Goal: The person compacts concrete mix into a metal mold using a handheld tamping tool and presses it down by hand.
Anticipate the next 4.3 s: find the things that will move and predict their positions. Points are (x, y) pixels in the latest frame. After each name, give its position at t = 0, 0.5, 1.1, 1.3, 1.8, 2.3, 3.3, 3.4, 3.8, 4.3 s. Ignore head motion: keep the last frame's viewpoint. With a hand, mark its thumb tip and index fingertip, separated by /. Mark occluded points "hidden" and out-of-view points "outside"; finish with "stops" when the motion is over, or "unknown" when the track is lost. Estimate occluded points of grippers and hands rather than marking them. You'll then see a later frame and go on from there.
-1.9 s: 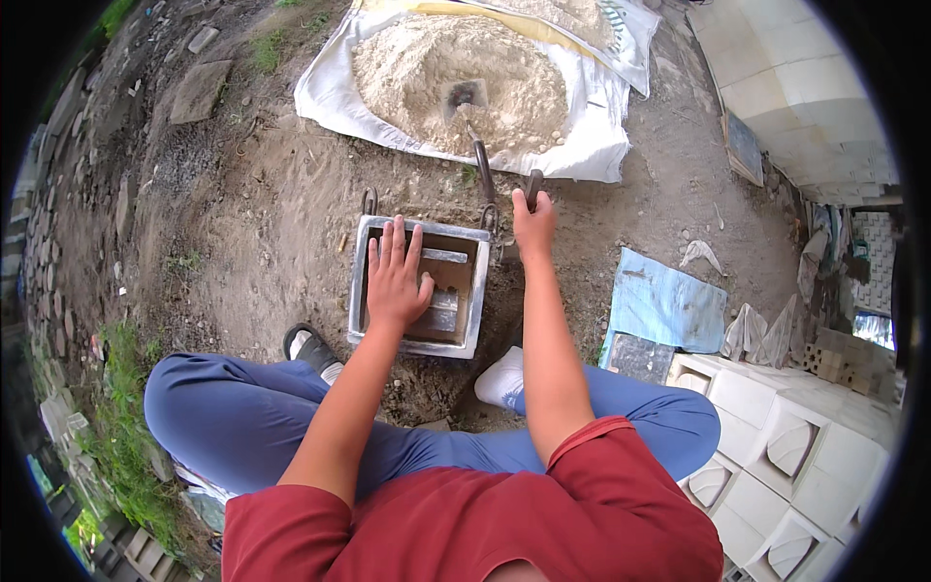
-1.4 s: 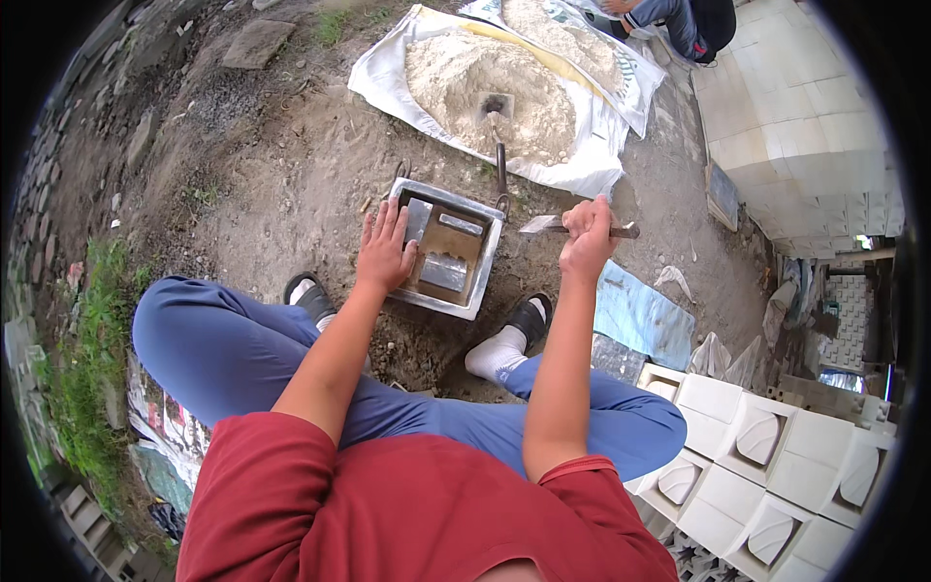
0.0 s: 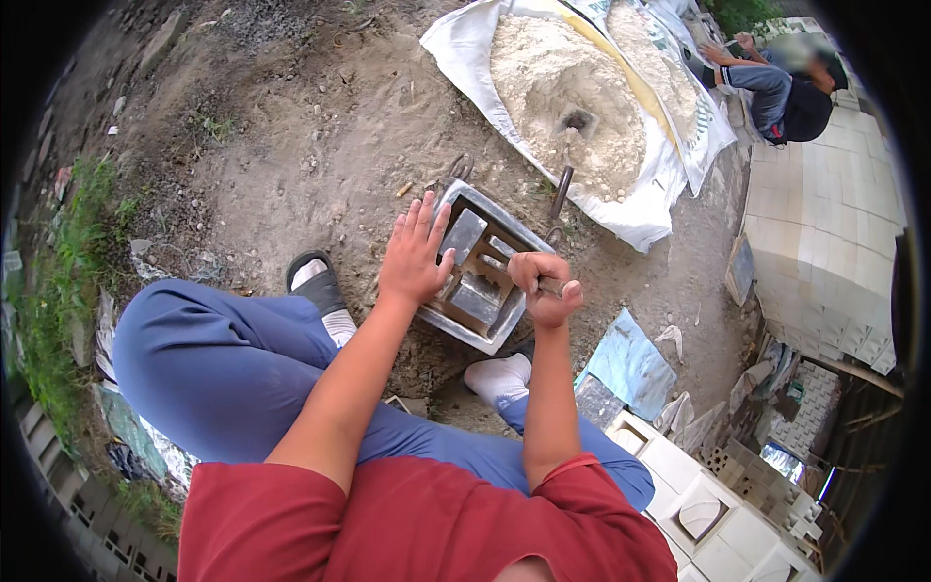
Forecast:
metal tamping tool with flat head: (535, 281) (539, 293) stops
right hand: (582, 285)/(540, 290) (589, 303)/(540, 300) (583, 315)/(535, 305) (587, 315)/(538, 307) (583, 312)/(534, 304) (586, 306)/(536, 300) unknown

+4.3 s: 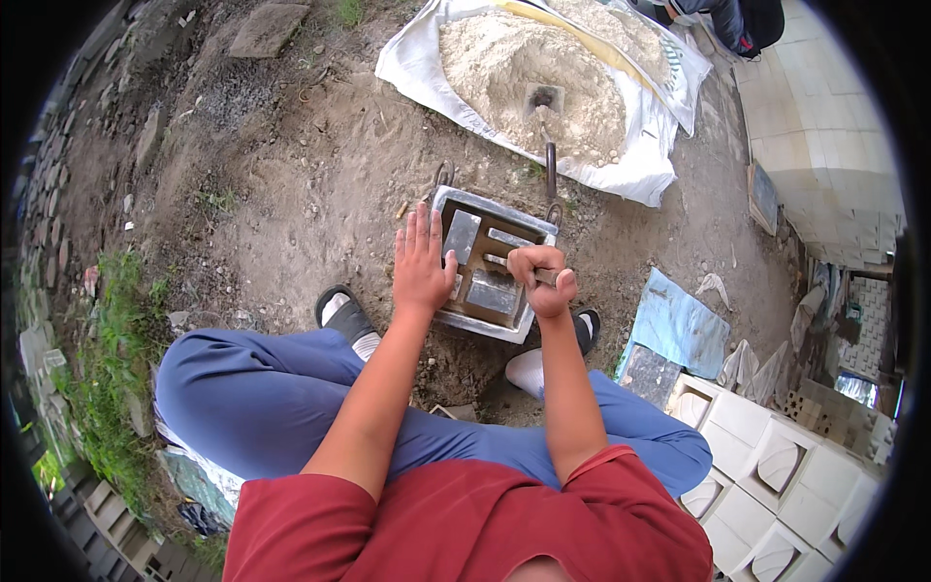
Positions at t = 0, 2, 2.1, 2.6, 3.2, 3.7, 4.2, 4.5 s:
right hand: (571, 268)/(538, 283) (543, 258)/(539, 283) (554, 256)/(549, 282) (552, 255)/(547, 281) (552, 255)/(544, 281) (563, 258)/(550, 285) (564, 256)/(548, 281) (550, 258)/(535, 281)

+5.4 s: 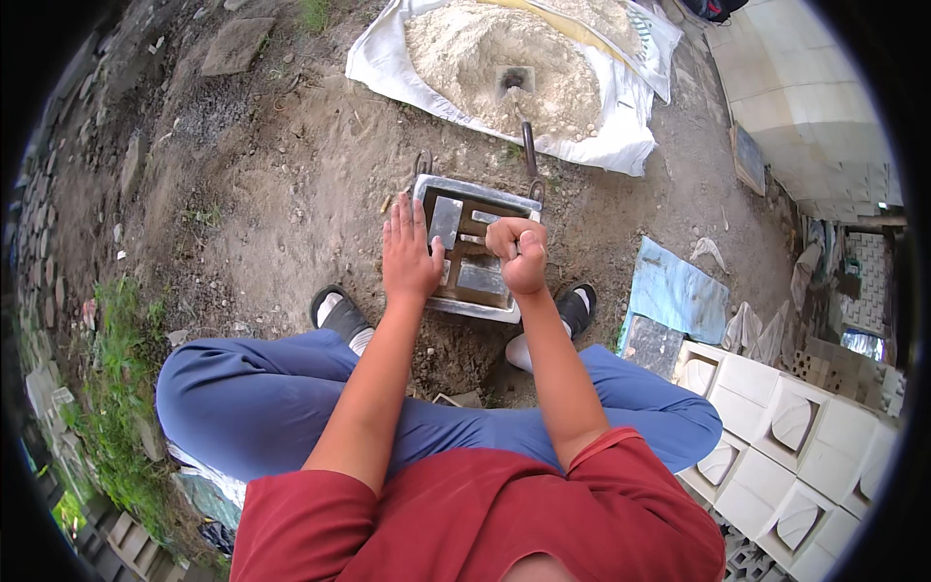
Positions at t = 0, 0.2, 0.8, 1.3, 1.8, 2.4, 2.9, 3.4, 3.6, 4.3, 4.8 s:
metal tamping tool with flat head: (495, 243) (497, 241) (508, 238) (507, 236) (506, 233) (505, 234) (506, 227) (493, 225) (489, 225) (495, 222) (494, 219)
right hand: (526, 230)/(517, 255) (532, 220)/(524, 249) (544, 217)/(535, 248) (545, 215)/(534, 247) (547, 212)/(533, 244) (546, 224)/(535, 249) (547, 214)/(532, 242) (524, 217)/(517, 241) (522, 224)/(512, 246) (531, 208)/(524, 238) (527, 207)/(522, 237)

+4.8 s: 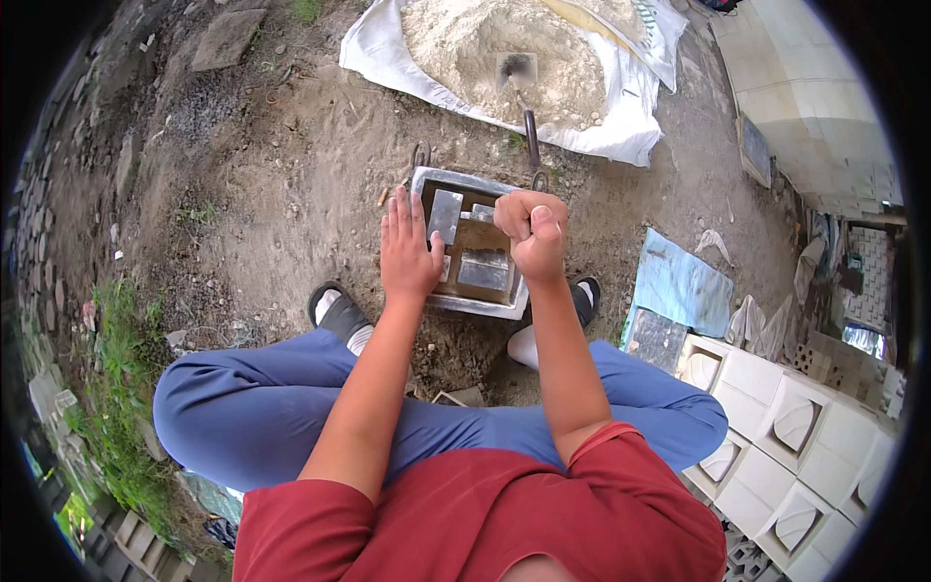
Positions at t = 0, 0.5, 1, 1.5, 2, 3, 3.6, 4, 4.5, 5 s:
metal tamping tool with flat head: (496, 217) (488, 225) stops
right hand: (531, 205)/(526, 234) (503, 214)/(507, 237) (505, 199)/(504, 229) (501, 206)/(500, 234) (507, 186)/(504, 222) (504, 197)/(506, 229) (507, 199)/(504, 232) (508, 197)/(507, 232) (500, 193)/(502, 227) (509, 192)/(510, 227)

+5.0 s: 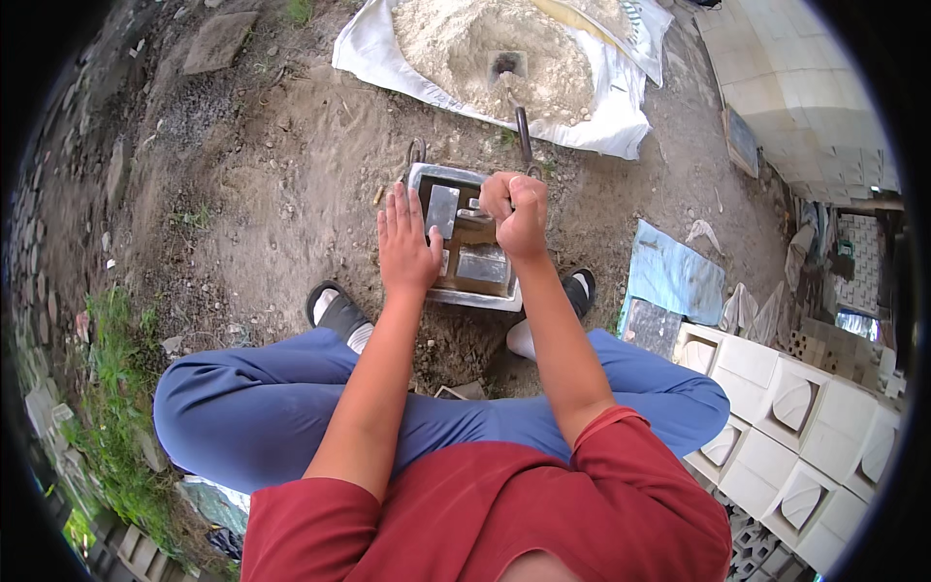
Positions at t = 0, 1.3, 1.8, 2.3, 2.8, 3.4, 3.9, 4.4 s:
metal tamping tool with flat head: (486, 215) (485, 222) (481, 223) (475, 222) (474, 230) (474, 231) (484, 233) (481, 235)
right hand: (509, 183)/(510, 218) (503, 192)/(506, 225) (498, 190)/(503, 224) (490, 187)/(497, 222) (485, 198)/(497, 231) (491, 193)/(504, 226) (503, 190)/(514, 226) (502, 196)/(509, 232)

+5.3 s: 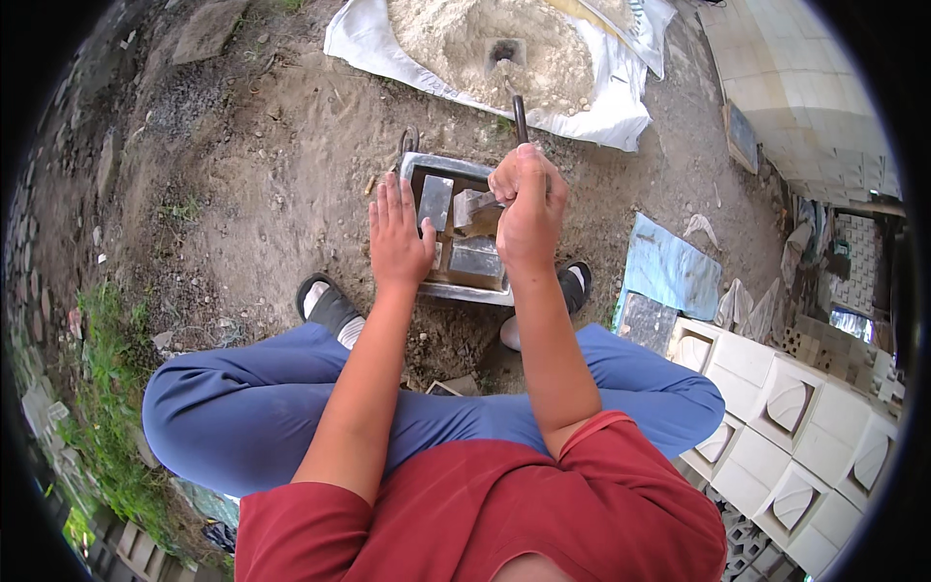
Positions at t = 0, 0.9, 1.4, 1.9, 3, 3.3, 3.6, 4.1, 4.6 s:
metal tamping tool with flat head: (492, 201) (489, 201) (486, 192) (487, 188) (485, 191) (480, 190) (482, 189) (478, 207) (482, 240)
right hand: (526, 142)/(510, 184) (496, 155)/(493, 199) (508, 126)/(507, 170) (511, 115)/(520, 164) (501, 124)/(498, 166) (487, 134)/(484, 170) (493, 118)/(496, 161) (488, 146)/(481, 188) (501, 195)/(491, 240)

